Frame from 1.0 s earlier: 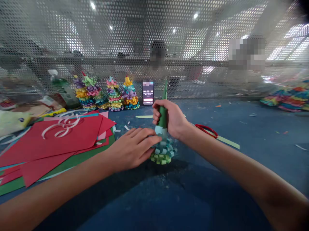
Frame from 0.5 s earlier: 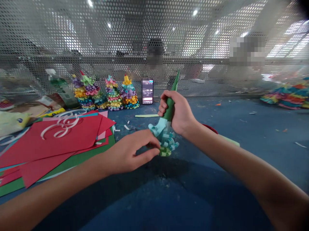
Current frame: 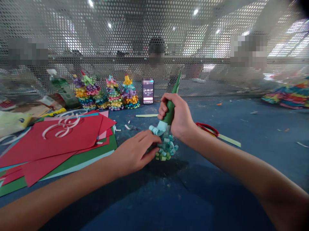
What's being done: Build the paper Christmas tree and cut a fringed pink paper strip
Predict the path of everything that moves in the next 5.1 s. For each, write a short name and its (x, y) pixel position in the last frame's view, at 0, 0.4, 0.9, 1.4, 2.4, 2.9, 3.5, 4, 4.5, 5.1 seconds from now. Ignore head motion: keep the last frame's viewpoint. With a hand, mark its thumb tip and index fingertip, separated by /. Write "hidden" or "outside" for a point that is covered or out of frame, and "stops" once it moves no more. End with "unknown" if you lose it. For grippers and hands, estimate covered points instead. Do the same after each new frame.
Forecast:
green paper cone tree with blue curled fringe: (166, 124) (164, 125) (162, 117) (176, 108) (171, 110) (168, 108) (173, 115) (174, 115) (168, 111) (171, 115)
left hand: (157, 148)/(160, 145) (165, 163)/(161, 160) (160, 153)/(164, 148) (156, 165)/(150, 165) (153, 164)/(169, 157) (158, 163)/(158, 157) (160, 169)/(161, 170) (161, 169)/(162, 170) (162, 169)/(162, 170) (153, 144)/(163, 140)
right hand: (164, 95)/(166, 102) (166, 92)/(160, 101) (156, 92)/(160, 96) (174, 73)/(174, 79) (176, 69)/(171, 76) (169, 81)/(171, 81) (170, 92)/(165, 92) (177, 85)/(173, 82) (171, 85)/(175, 82) (166, 92)/(170, 85)

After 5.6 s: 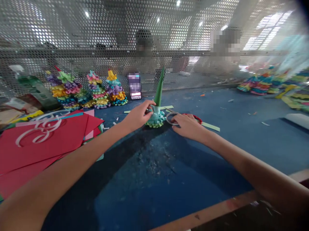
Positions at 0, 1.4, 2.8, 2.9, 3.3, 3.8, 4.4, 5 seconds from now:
thin white tape roll: (174, 118) (146, 166) (159, 155) stops
left hand: (151, 114)/(155, 107) (146, 148)/(142, 152) (157, 132)/(157, 130) (156, 133)/(158, 133) (149, 125)/(152, 121) (148, 127)/(151, 124) (151, 128)/(156, 121) (152, 129)/(154, 123)
right hand: (170, 125)/(168, 122) (161, 176)/(160, 166) (164, 128)/(156, 124) (164, 128)/(156, 125) (163, 129)/(157, 124) (162, 128)/(157, 126) (163, 128)/(157, 129) (162, 127)/(156, 124)

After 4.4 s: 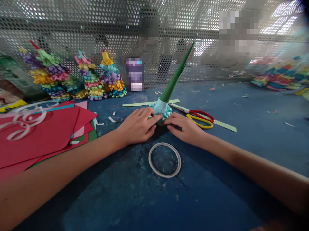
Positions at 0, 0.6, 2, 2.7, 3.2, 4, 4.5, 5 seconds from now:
green paper cone tree with blue curled fringe: (164, 101) (162, 101) (162, 99) (163, 99) (161, 97) (164, 98) (160, 95) (161, 98)
left hand: (155, 125)/(161, 116) (156, 126)/(159, 120) (152, 121)/(158, 115) (150, 121)/(157, 117) (150, 120)/(157, 116) (149, 119)/(157, 113) (147, 121)/(154, 113) (156, 124)/(154, 124)
right hand: (170, 126)/(162, 127) (169, 125)/(161, 120) (170, 121)/(162, 116) (160, 122)/(159, 119) (164, 119)/(160, 115) (170, 113)/(166, 112) (157, 86)/(157, 79) (158, 84)/(159, 81)

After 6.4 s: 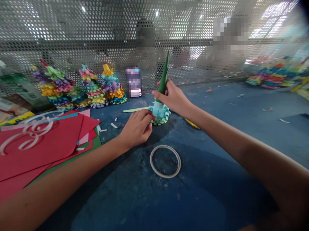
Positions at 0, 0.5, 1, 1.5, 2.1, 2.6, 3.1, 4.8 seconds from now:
green paper cone tree with blue curled fringe: (159, 101) (160, 102) (160, 102) (160, 102) (158, 102) (155, 102) (106, 95) (102, 96)
thin white tape roll: (165, 161) (166, 161) (153, 145) (156, 149) (161, 163) (162, 162) (162, 161) (158, 159)
bunch of red paper sheets: (36, 146) (36, 146) (36, 146) (36, 146) (36, 146) (36, 146) (36, 146) (17, 155)
left hand: (150, 124)/(155, 122) (151, 159)/(160, 155) (145, 158)/(146, 148) (145, 161)/(148, 149) (151, 184)/(164, 155) (149, 175)/(159, 150) (150, 171)/(155, 152) unknown
right hand: (154, 93)/(158, 87) (180, 177)/(174, 162) (154, 155)/(153, 154) (161, 159)/(160, 159) (167, 80)/(161, 73) (152, 73)/(139, 68) (92, 64)/(87, 62) (83, 143)/(79, 138)

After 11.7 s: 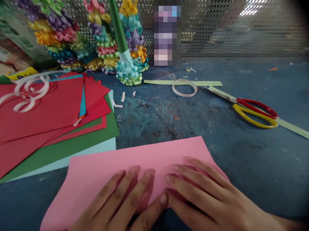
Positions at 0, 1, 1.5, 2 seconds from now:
pink paper sheet: (135, 176) (142, 173) (147, 186) (149, 184)
right hand: (190, 213)/(167, 200) outside/(207, 202) (196, 230)/(179, 196) (186, 221)/(167, 199)

